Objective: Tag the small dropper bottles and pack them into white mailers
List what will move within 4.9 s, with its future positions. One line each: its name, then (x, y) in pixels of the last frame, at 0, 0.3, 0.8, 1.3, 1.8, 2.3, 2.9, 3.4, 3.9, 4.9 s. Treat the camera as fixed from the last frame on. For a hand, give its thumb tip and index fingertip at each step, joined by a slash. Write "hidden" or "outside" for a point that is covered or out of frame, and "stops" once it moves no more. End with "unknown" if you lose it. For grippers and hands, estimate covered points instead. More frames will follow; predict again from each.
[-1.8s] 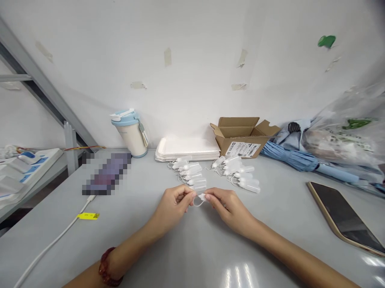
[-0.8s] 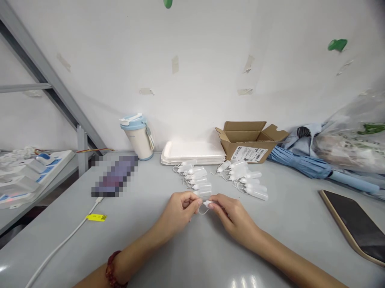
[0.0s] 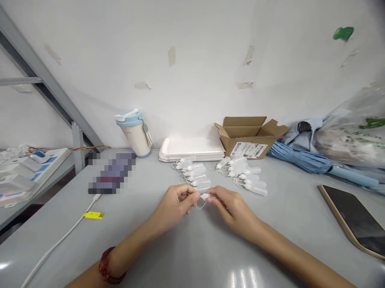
left hand: (201, 194)/(198, 204) (199, 192)/(196, 201) (200, 194)/(200, 200) (194, 188)/(196, 197) (199, 192)/(197, 202) (200, 195)/(198, 205) (201, 197)/(197, 207) (184, 177)/(183, 168) (191, 186)/(194, 180) (194, 183)/(198, 171)
right hand: (209, 198)/(205, 199) (208, 196)/(205, 197) (210, 198)/(205, 198) (211, 195)/(207, 195) (211, 198)/(206, 197) (210, 200)/(206, 199) (211, 196)/(208, 194) (227, 175)/(226, 171) (219, 179)/(219, 172) (214, 186)/(214, 169)

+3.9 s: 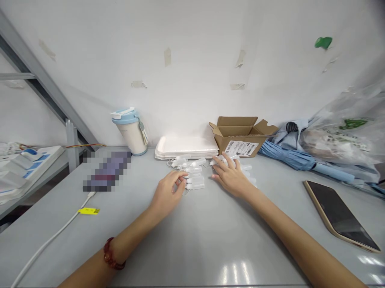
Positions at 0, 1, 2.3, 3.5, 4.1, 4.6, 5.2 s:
small translucent dropper bottle with white cap: hidden hidden (220, 162) (204, 186) (204, 192) (206, 188) (199, 178)
left hand: (186, 181)/(189, 176) (189, 179)/(193, 167) (181, 175)/(183, 172) (190, 180)/(193, 186) (192, 188)/(193, 195) (193, 187)/(196, 188) (185, 180)/(186, 183)
right hand: (212, 175)/(213, 168) (208, 181)/(208, 166) (217, 175)/(210, 169) (205, 186)/(203, 186) (204, 190)/(202, 187) (206, 187)/(205, 185) (217, 181)/(214, 176)

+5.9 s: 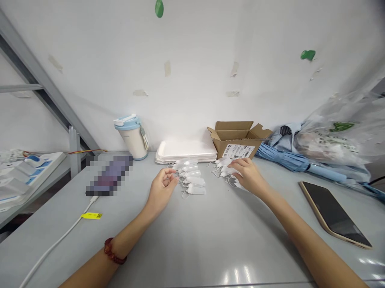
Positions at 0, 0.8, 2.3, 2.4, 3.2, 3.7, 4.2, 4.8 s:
small translucent dropper bottle with white cap: hidden (229, 167) (205, 186) (205, 186) (203, 190) (204, 193) (205, 189) (204, 189)
left hand: (179, 177)/(176, 173) (180, 177)/(177, 173) (191, 182)/(192, 193) (191, 183)/(192, 193) (192, 187)/(193, 195) (194, 190)/(193, 200) (193, 191)/(193, 195) (194, 191)/(192, 197)
right hand: (235, 171)/(228, 167) (231, 169)/(226, 165) (210, 178)/(213, 187) (210, 178)/(214, 186) (208, 184)/(215, 192) (209, 183)/(215, 193) (210, 181)/(216, 190) (209, 182)/(212, 188)

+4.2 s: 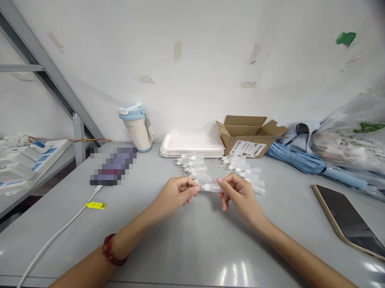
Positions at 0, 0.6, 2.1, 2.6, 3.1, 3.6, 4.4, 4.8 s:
small translucent dropper bottle with white cap: (212, 187) (212, 187) (202, 171) (203, 174) (203, 174) hidden hidden hidden
small translucent dropper bottle with white cap: hidden hidden hidden (237, 166) (226, 168) (216, 177) (214, 184) (213, 184)
left hand: (200, 188)/(199, 193) (201, 189)/(199, 194) (190, 170)/(189, 180) (187, 172)/(188, 171) (193, 178)/(194, 175) (200, 182)/(199, 191) (199, 180)/(195, 191) (200, 182)/(196, 194)
right hand: (219, 179)/(225, 190) (218, 180)/(220, 187) (240, 167)/(234, 162) (242, 168)/(234, 164) (233, 168)/(229, 165) (224, 173)/(223, 174) (221, 176)/(221, 182) (221, 178)/(221, 183)

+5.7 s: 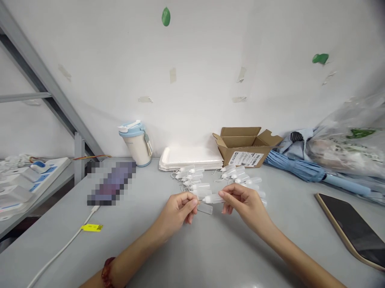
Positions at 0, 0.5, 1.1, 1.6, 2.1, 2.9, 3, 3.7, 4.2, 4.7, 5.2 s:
small translucent dropper bottle with white cap: (213, 199) (214, 200) (214, 200) (214, 200) (214, 201) (214, 205) (213, 204) (214, 200) (217, 208) (212, 202) (199, 184)
left hand: (201, 197)/(196, 210) (201, 198)/(196, 211) (200, 198)/(196, 212) (200, 198)/(196, 210) (200, 198)/(196, 210) (202, 203)/(199, 214) (201, 202)/(198, 214) (201, 199)/(199, 210) (207, 211)/(203, 221) (202, 203)/(199, 212) (186, 185)/(186, 190)
right hand: (220, 191)/(223, 199) (220, 192)/(223, 200) (220, 193)/(223, 201) (220, 192)/(224, 201) (219, 195)/(224, 204) (220, 195)/(226, 211) (219, 196)/(224, 211) (221, 193)/(222, 207) (222, 195)/(220, 210) (220, 196)/(214, 204) (231, 181)/(228, 176)

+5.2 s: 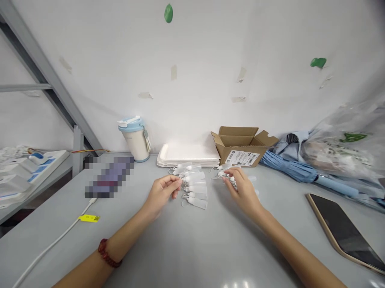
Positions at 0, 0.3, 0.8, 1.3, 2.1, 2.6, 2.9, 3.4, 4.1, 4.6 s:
small translucent dropper bottle with white cap: hidden hidden hidden (227, 172) (221, 176) (217, 194) (217, 193) (209, 192) stops
left hand: (183, 180)/(182, 186) (184, 178)/(184, 176) (179, 177)/(180, 175) (178, 177)/(179, 175) (191, 192)/(192, 182) (196, 201)/(196, 214) (192, 193)/(198, 201) (193, 190)/(191, 205) (192, 191)/(195, 202) (193, 191)/(194, 201)
right hand: (226, 178)/(223, 173) (224, 176)/(219, 168) (232, 175)/(224, 167) (230, 175)/(222, 170) (224, 182)/(219, 177) (217, 194)/(215, 193) (217, 187)/(217, 194) (213, 190)/(209, 194) (213, 193)/(209, 192) (213, 197)/(208, 193)

